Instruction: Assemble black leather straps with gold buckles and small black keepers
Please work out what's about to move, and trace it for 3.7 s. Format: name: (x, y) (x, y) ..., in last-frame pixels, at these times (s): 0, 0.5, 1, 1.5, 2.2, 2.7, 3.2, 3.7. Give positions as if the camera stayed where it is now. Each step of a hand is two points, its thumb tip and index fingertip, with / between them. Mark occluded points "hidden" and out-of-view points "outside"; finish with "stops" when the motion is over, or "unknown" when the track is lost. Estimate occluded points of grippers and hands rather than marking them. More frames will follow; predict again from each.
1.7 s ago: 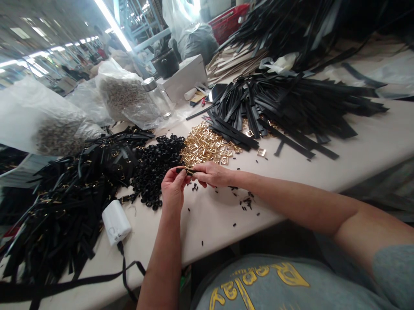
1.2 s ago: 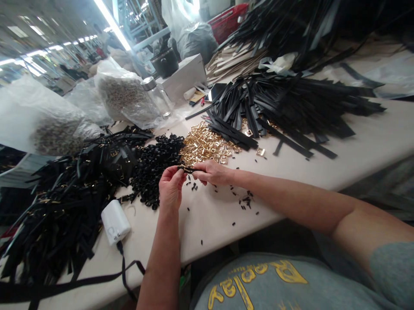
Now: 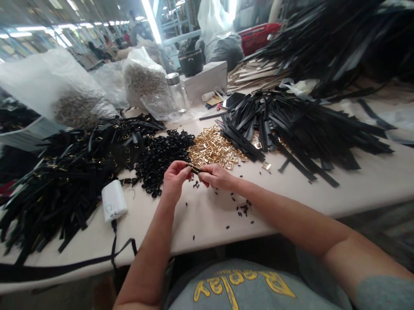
black leather strap with gold buckle: (196, 170) (195, 172) (195, 172) (196, 170) (197, 167) (197, 170) (197, 173) (199, 184)
right hand: (201, 176)/(204, 183) (200, 180)/(202, 183) (198, 178)/(202, 183) (198, 172)/(204, 180) (202, 172)/(205, 179) (202, 174)/(200, 179) (201, 175)/(200, 179) (191, 178)/(192, 183)

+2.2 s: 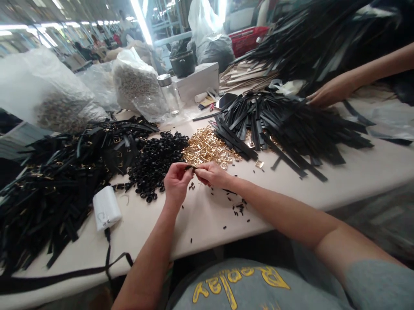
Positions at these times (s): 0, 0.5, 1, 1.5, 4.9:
black leather strap with gold buckle: (193, 169) (193, 172) (193, 174) (196, 185) hidden
left hand: (192, 170)/(190, 168) (184, 169)/(182, 168) stops
right hand: (198, 173)/(202, 181) (198, 175)/(196, 180) (197, 176)/(196, 181) (187, 180)/(189, 184) unknown

